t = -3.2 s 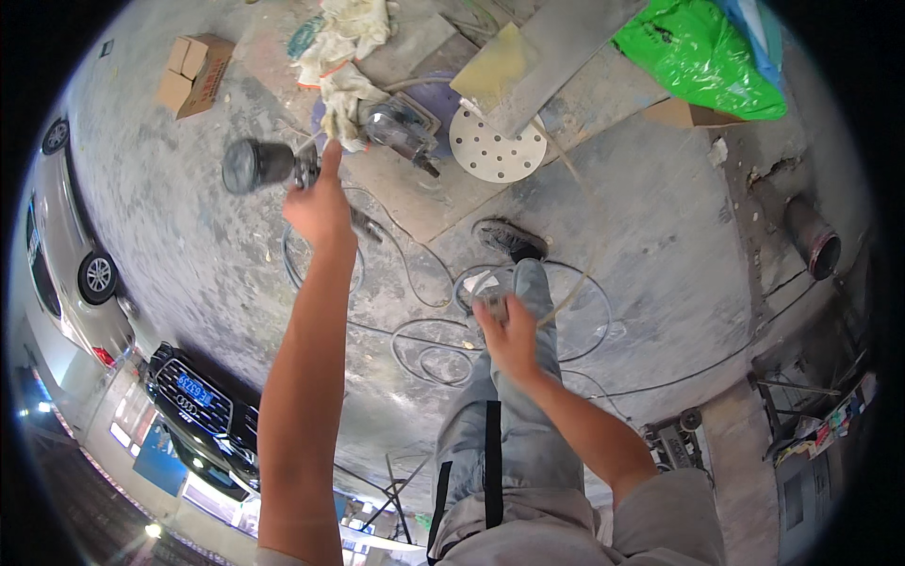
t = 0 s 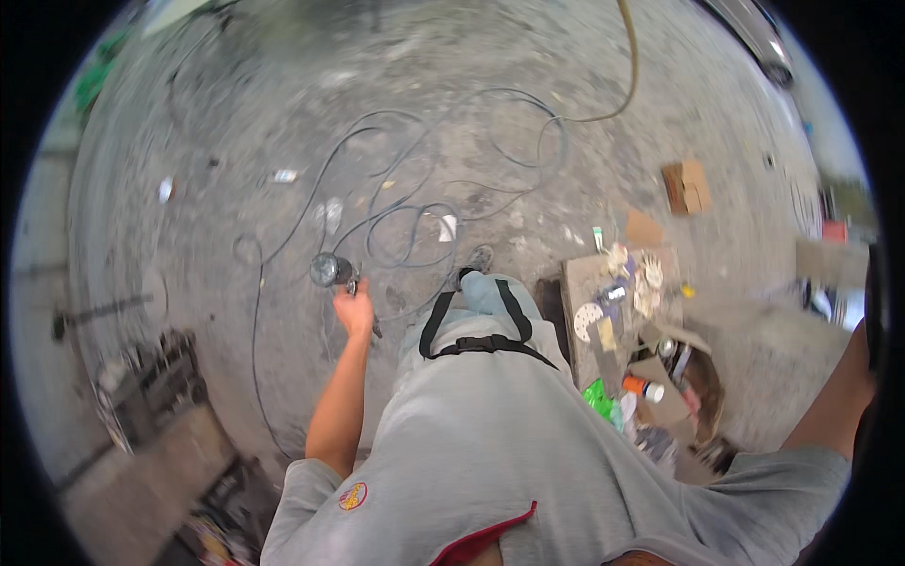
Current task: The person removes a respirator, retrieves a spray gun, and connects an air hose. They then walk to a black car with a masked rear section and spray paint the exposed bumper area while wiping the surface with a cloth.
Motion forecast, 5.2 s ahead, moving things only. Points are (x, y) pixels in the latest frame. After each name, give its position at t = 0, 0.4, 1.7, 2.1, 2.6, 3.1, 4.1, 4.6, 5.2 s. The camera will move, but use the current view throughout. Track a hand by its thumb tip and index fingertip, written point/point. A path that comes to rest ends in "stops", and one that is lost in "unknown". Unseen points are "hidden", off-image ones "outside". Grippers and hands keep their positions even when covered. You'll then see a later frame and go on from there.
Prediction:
metal spray gun with dark cup: (344, 277) (306, 400) (289, 559) (300, 562) outside outside outside outside outside
left hand: (367, 275)/(361, 280) (321, 400)/(318, 402) (279, 546)/(284, 549) (292, 557)/(296, 555) outside outside outside outside outside

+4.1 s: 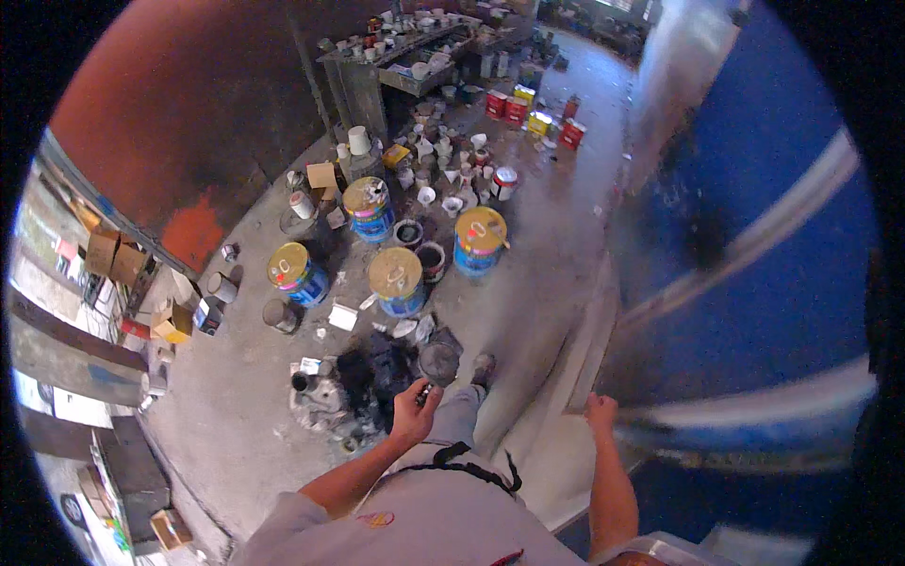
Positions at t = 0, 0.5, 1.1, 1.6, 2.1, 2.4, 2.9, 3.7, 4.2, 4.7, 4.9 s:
metal spray gun with dark cup: (431, 376) (556, 185) (529, 99) (498, 58) (479, 65) (478, 58) (483, 55) (542, 83) (583, 107) (597, 157) (614, 189)
stained yellow cloth: hidden hidden hidden (433, 58) (433, 58) (437, 57) (434, 44) (497, 19) (533, 103) (553, 153) (563, 173)
left hand: (439, 389)/(436, 383) (560, 192)/(552, 192) (538, 102)/(532, 104) (506, 57)/(502, 60) (483, 64)/(485, 67) (482, 57)/(484, 59) (487, 53)/(490, 55) (538, 78)/(540, 83) (574, 99)/(576, 104) (589, 148)/(591, 154) (603, 179)/(605, 185)
right hand: (586, 398)/(585, 407) (588, 353)/(594, 358) (599, 138)/(608, 144) (545, 103)/(551, 109) (444, 65)/(443, 65) (437, 60)/(436, 61) (438, 42)/(436, 42) (485, 12)/(483, 17) (523, 107)/(523, 110) (544, 162)/(543, 164) (554, 185)/(552, 187)

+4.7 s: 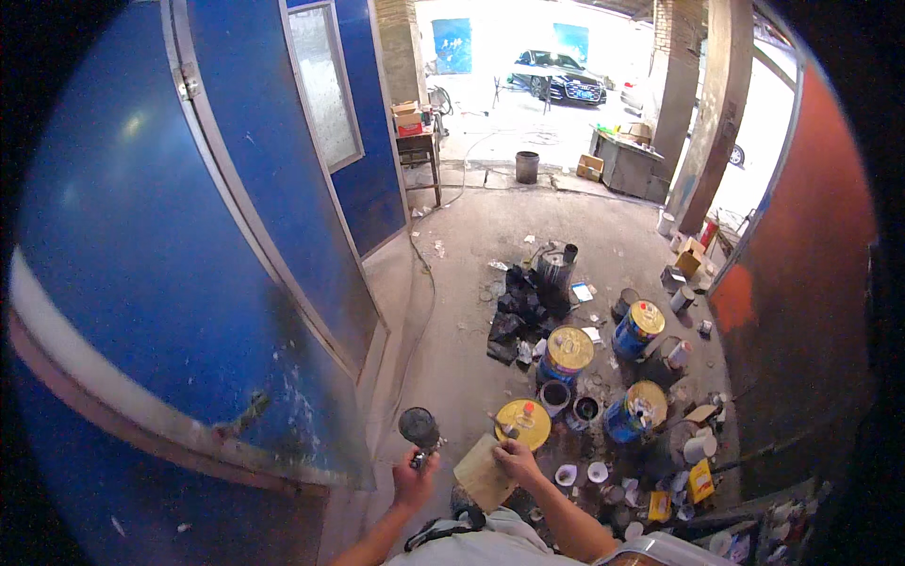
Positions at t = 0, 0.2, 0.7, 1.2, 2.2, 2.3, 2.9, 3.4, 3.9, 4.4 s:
metal spray gun with dark cup: (420, 443) (395, 389) (411, 273) (433, 200) (457, 128) (459, 126) (460, 115) (469, 100) (465, 106) (464, 120)
long air hose with coupler: hidden hidden hidden (537, 138) (537, 138) (537, 138) (537, 138) (537, 138) (537, 138) (490, 158)
stained yellow cloth: (484, 473) (464, 421) (503, 338) (505, 270) (469, 137) (470, 133) (471, 113) (477, 99) (475, 109) (475, 124)
left hand: (434, 458)/(428, 458) (411, 396)/(406, 398) (420, 279)/(414, 282) (438, 205)/(433, 208) (462, 130)/(459, 131) (464, 128)/(460, 129) (465, 115)/(461, 116) (471, 99)/(470, 102) (473, 106)/(469, 108) (471, 122)/(464, 122)
right hand: (492, 450)/(492, 453) (472, 397)/(473, 402) (516, 329)/(518, 336) (521, 266)/(519, 268) (477, 136)/(475, 140) (474, 133)/(474, 136) (476, 115)/(475, 117) (483, 102)/(483, 104) (484, 119)/(483, 120) (491, 162)/(492, 164)

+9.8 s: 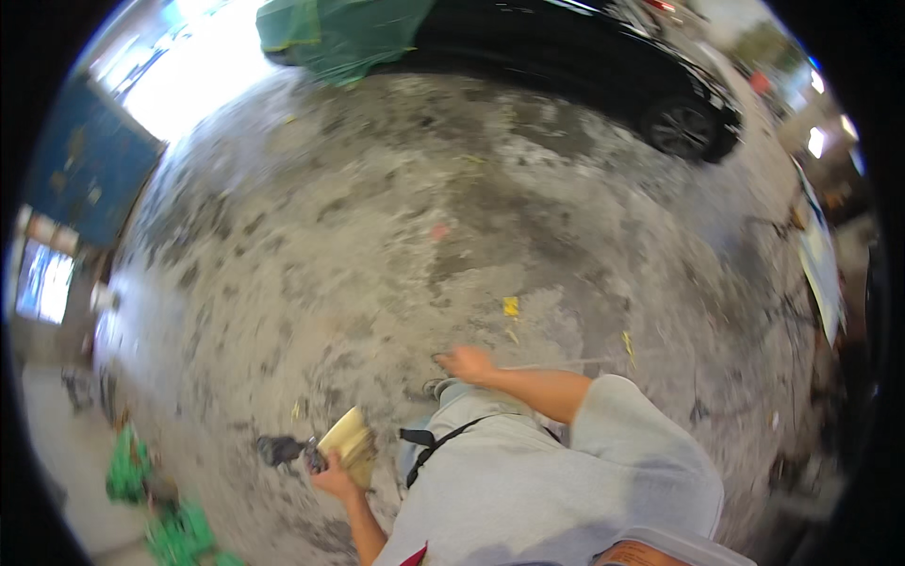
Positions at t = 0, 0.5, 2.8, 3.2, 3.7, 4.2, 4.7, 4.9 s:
metal spray gun with dark cup: (300, 453) (191, 355) (122, 247) (141, 185) (165, 91) (222, 22) outside outside
long air hose with coupler: (544, 362) (409, 401) (97, 162) (147, 124) (184, 78) (240, 68) (255, 54) (256, 52)
stained yellow cloth: (349, 443) (232, 369) (142, 248) (155, 186) (181, 93) (233, 29) outside outside
left hand: (331, 450)/(316, 448) (210, 366)/(209, 364) (129, 242)/(128, 246) (145, 181)/(143, 185) (171, 90)/(169, 91) (225, 24)/(226, 24) outside outside
right hand: (443, 363)/(456, 366) (256, 378)/(273, 379) (95, 163)/(99, 164) (115, 120)/(118, 122) (186, 70)/(187, 73) (240, 66)/(239, 71) (257, 52)/(254, 57) (259, 51)/(254, 55)

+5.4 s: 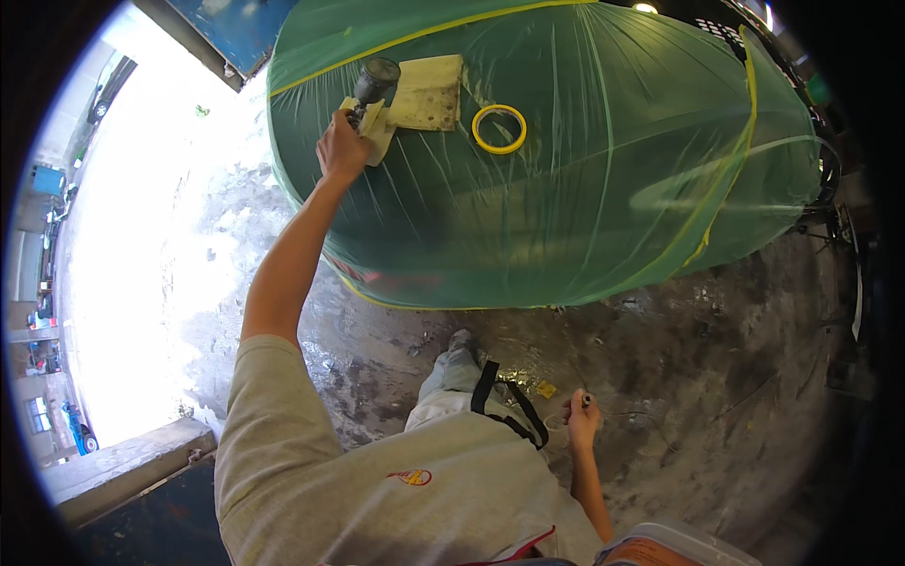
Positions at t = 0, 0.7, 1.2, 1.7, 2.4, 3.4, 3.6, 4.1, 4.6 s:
metal spray gun with dark cup: (366, 96) (157, 332) (275, 560) outside outside (310, 560) (305, 553) (288, 545) (310, 547)
long air hose with coupler: (585, 400) (492, 398) (554, 545) outside outside outside outside outside outside
folded yellow cloth: (372, 133) (253, 389) outside outside outside outside (331, 562) outside outside
left hand: (361, 134)/(345, 112) (208, 331)/(197, 325) (303, 550)/(297, 547) outside outside (314, 556)/(318, 545) (315, 543)/(320, 539) (349, 544)/(349, 541) (361, 543)/(368, 539)
right hand: (580, 390)/(570, 404) (483, 411)/(485, 394) (394, 557)/(381, 544) outside outside outside/(321, 564) (316, 563)/(313, 555) (297, 555)/(299, 546) (315, 558)/(318, 550)

